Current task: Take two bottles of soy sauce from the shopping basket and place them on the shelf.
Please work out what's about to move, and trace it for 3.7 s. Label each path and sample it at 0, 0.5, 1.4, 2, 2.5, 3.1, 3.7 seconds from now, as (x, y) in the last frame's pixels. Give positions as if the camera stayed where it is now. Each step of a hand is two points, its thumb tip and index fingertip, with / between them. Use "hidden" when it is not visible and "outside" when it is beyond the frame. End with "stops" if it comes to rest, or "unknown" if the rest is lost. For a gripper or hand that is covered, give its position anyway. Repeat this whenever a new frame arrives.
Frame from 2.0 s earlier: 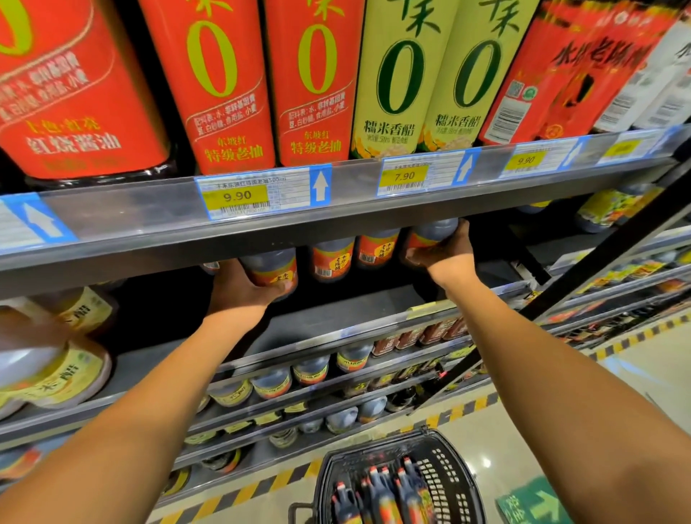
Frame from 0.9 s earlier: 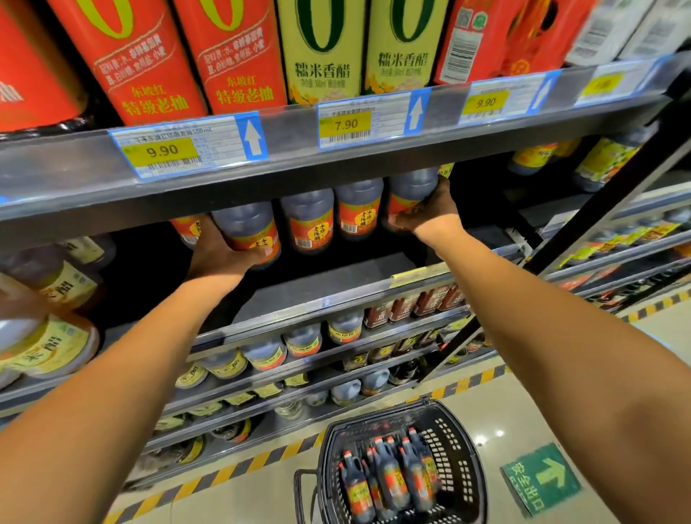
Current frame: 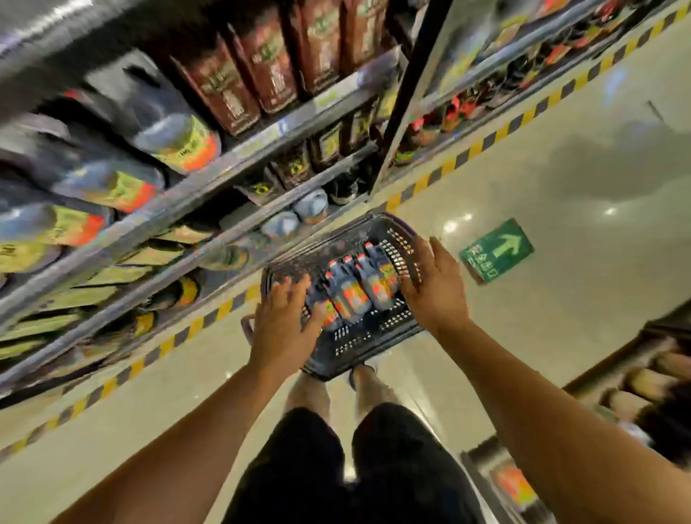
dark soy sauce jug with orange label: (350, 290) (350, 290) (343, 293) (336, 299) (318, 278) (15, 243) hidden
dark soy sauce jug with orange label: (375, 283) (375, 283) (374, 284) (379, 290) (398, 260) (380, 163) hidden
left hand: (322, 302)/(304, 274) (344, 305)/(330, 294) (356, 297)/(345, 297) (350, 310)/(333, 300) (342, 298)/(313, 268) (144, 335)/outside unknown
right hand: (402, 276)/(420, 241) (381, 299)/(396, 280) (365, 296)/(382, 283) (372, 304)/(380, 297) (381, 287)/(404, 261) (324, 266)/(407, 130) unknown

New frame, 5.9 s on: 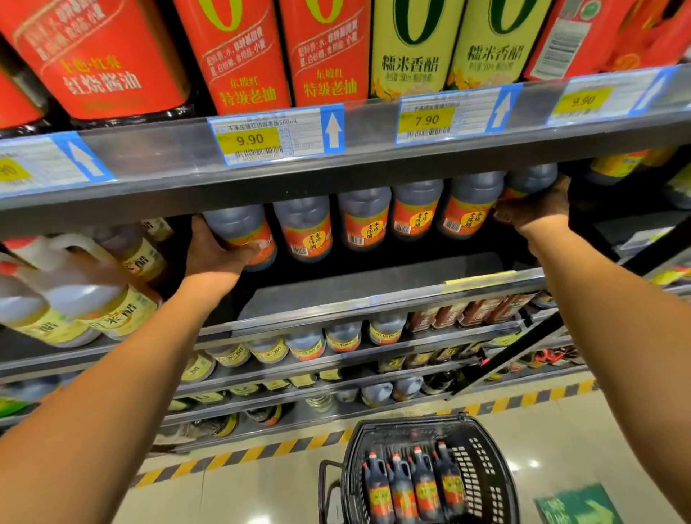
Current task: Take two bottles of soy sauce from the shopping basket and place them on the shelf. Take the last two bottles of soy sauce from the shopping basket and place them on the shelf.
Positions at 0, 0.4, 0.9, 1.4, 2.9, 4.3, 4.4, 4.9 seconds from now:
red-capped soy sauce jug with yellow-orange label: (378, 489) (378, 489) (378, 489) (378, 489) (400, 477) (386, 333) (377, 309) (372, 242)
red-capped soy sauce jug with yellow-orange label: (425, 485) (425, 485) (425, 485) (425, 485) (447, 487) (514, 369) (506, 338) (450, 229)
left hand: (261, 246)/(216, 216) (262, 257)/(234, 236) (437, 456)/(414, 411) (428, 513)/(414, 481) (412, 489)/(397, 485) (425, 375)/(385, 342) (409, 345)/(373, 321) (411, 248)/(357, 245)
right hand: (507, 198)/(535, 184) (525, 248)/(566, 217) (496, 455)/(505, 416) (461, 523)/(469, 489) (438, 506)/(451, 492) (491, 415)/(539, 376) (483, 382)/(523, 338) (431, 256)/(466, 235)

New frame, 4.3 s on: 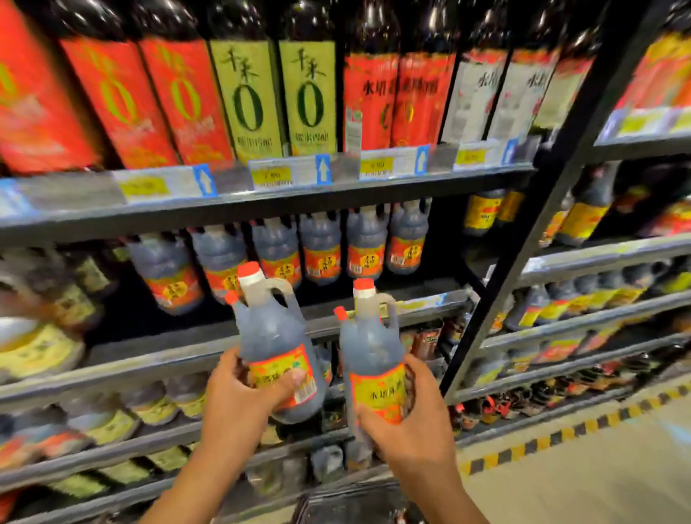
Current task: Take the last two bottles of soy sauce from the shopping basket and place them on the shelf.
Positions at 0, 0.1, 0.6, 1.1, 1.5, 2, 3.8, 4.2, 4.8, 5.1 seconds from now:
red-capped soy sauce jug with yellow-orange label: (276, 348) (271, 328) (271, 274) (264, 281) (267, 281) (269, 279) hidden hidden hidden hidden
red-capped soy sauce jug with yellow-orange label: (374, 365) (359, 336) (328, 259) (329, 270) (330, 272) (326, 270) hidden hidden hidden hidden
left hand: (302, 378)/(273, 355) (291, 354)/(264, 337) (294, 273)/(261, 278) (284, 299)/(250, 293) (290, 298)/(269, 296) (291, 295)/(272, 298) outside outside outside outside/(364, 523)
right hand: (357, 409)/(386, 365) (340, 373)/(368, 332) (311, 279)/(340, 263) (314, 292)/(338, 269) (313, 295)/(338, 275) (310, 297)/(338, 278) outside outside outside outside

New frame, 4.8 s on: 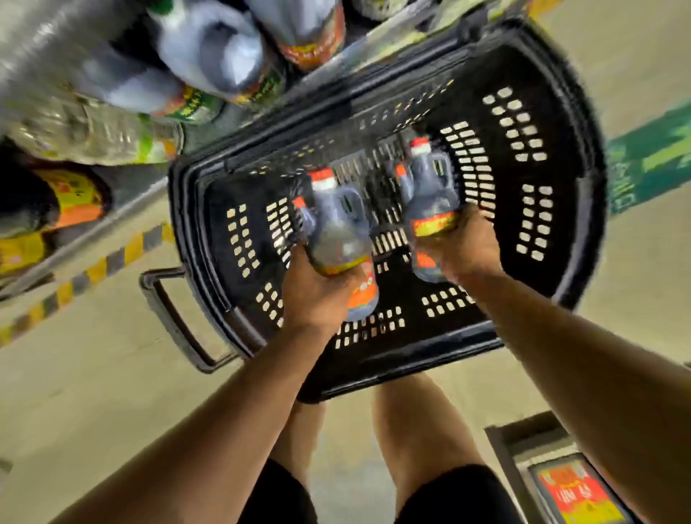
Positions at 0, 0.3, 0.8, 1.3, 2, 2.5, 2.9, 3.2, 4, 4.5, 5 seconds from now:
red-capped soy sauce jug with yellow-orange label: (339, 246) (344, 262) hidden hidden hidden hidden hidden hidden hidden hidden hidden
red-capped soy sauce jug with yellow-orange label: (432, 211) (499, 226) hidden hidden hidden hidden hidden hidden hidden hidden hidden
left hand: (371, 268)/(333, 246) (405, 314)/(329, 233) unknown
right hand: (413, 234)/(442, 214) (445, 287)/(503, 248) unknown

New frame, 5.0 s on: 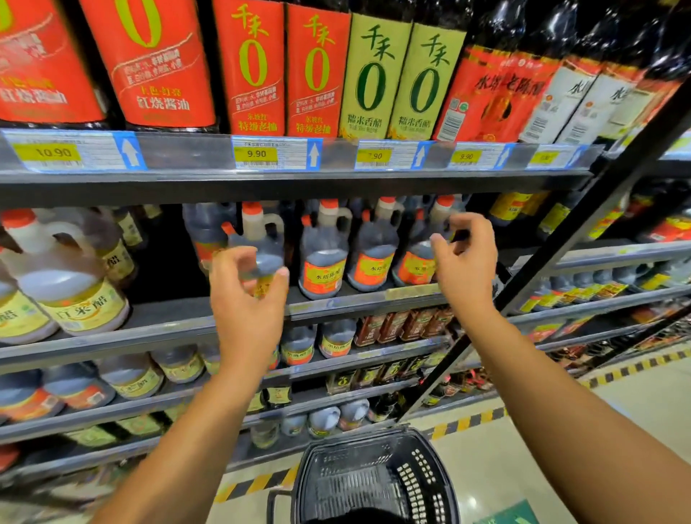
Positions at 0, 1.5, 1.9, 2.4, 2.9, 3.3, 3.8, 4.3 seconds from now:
left hand: (283, 270)/(258, 255) (397, 212)/(388, 230) (564, 287)/(536, 242) (647, 254)/(635, 215) (581, 223)/(553, 198) (583, 224)/(554, 204) (585, 223)/(552, 200) (605, 227)/(575, 216)
right hand: (436, 236)/(449, 225) (455, 214)/(469, 224) (623, 253)/(614, 244) (625, 230)/(638, 214) (602, 221)/(605, 213) (606, 214)/(612, 195) (609, 215)/(613, 198) (613, 225)/(620, 225)

